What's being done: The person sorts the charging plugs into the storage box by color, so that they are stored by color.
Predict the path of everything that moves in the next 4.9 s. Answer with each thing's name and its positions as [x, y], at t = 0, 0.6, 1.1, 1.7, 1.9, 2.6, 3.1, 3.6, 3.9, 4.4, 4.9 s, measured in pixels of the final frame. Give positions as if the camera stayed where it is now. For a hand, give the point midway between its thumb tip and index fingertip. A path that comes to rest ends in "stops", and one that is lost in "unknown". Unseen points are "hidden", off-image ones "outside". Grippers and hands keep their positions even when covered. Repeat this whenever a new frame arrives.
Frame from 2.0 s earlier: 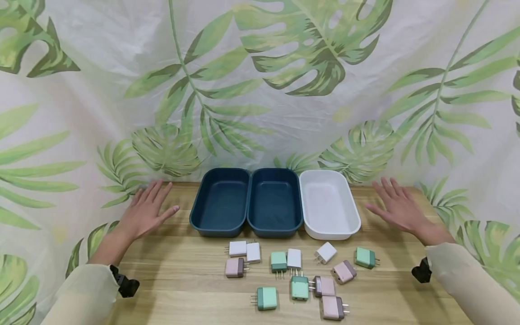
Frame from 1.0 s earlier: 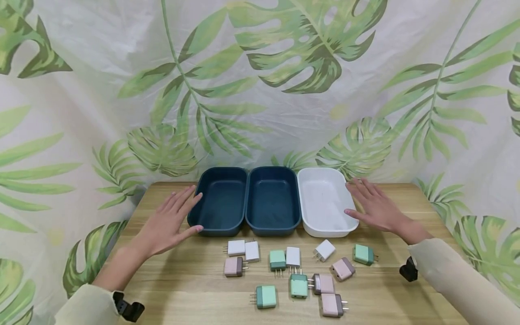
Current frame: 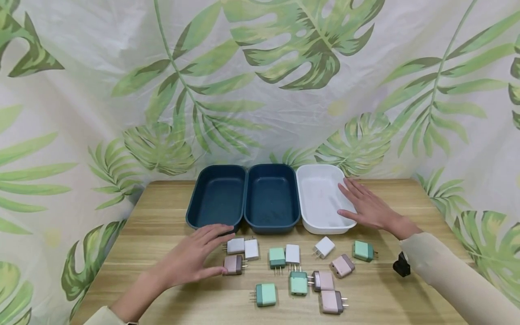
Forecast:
pink charging plug: [233, 265] [233, 265] [233, 265] [234, 266] [233, 266] [235, 254] [242, 242] [248, 228] [254, 216] [266, 203] [278, 194]
left hand: [223, 251] [227, 263] [228, 265] [227, 264] [227, 263] [228, 254] [235, 241] [242, 227] [247, 216] [258, 204] [271, 195]

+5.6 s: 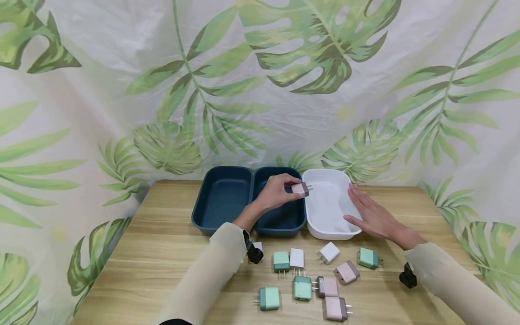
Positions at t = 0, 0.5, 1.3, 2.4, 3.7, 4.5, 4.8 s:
pink charging plug: [300, 190] [310, 187] [316, 193] [320, 195] stops
left hand: [292, 189] [302, 187] [309, 188] [307, 190] [310, 241] [317, 275] [317, 282]

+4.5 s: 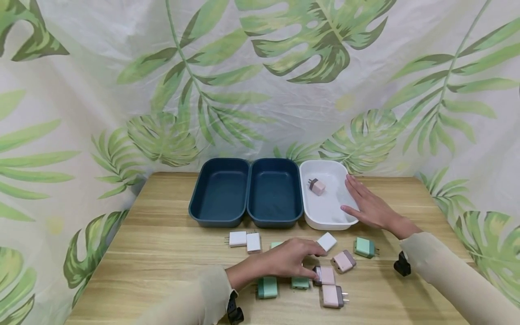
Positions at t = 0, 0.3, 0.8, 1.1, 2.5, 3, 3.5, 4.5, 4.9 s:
pink charging plug: [325, 275] [325, 275] [326, 275] [326, 275] [317, 216] [316, 200] [319, 193] [321, 189] [319, 203]
left hand: [314, 265] [314, 271] [316, 274] [315, 273] [307, 216] [306, 200] [309, 193] [312, 189] [312, 186]

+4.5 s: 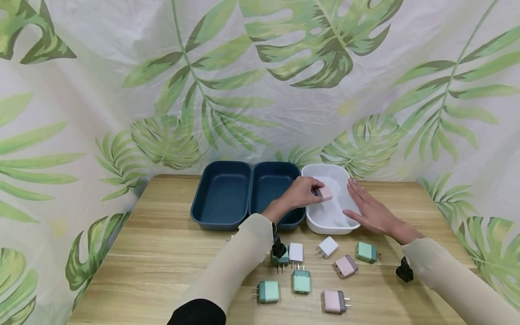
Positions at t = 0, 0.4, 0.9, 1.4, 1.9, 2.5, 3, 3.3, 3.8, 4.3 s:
pink charging plug: [323, 193] [321, 207] stops
left hand: [314, 192] [314, 190] [316, 192] [315, 199] [316, 211] [323, 242] [327, 266] [329, 283] [328, 296] [326, 299]

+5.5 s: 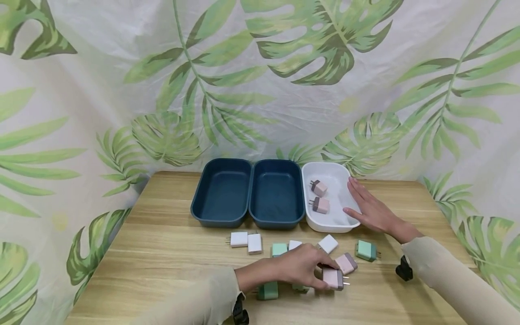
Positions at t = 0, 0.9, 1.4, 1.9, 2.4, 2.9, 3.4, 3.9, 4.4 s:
pink charging plug: [332, 278] [318, 218] [318, 206] [320, 206] [321, 206] [329, 217] stops
left hand: [324, 276] [308, 217] [310, 205] [311, 204] [312, 203] [312, 203] [315, 213] [325, 234] [335, 254]

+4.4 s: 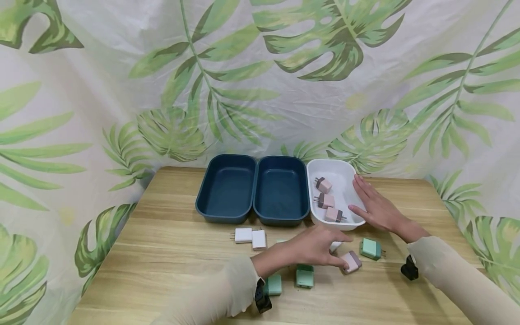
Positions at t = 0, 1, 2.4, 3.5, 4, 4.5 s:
pink charging plug: [350, 262] [351, 263] [351, 265] [339, 242] [327, 220] [324, 207]
left hand: [340, 251] [347, 264] [343, 264] [331, 240] [321, 219] [315, 205]

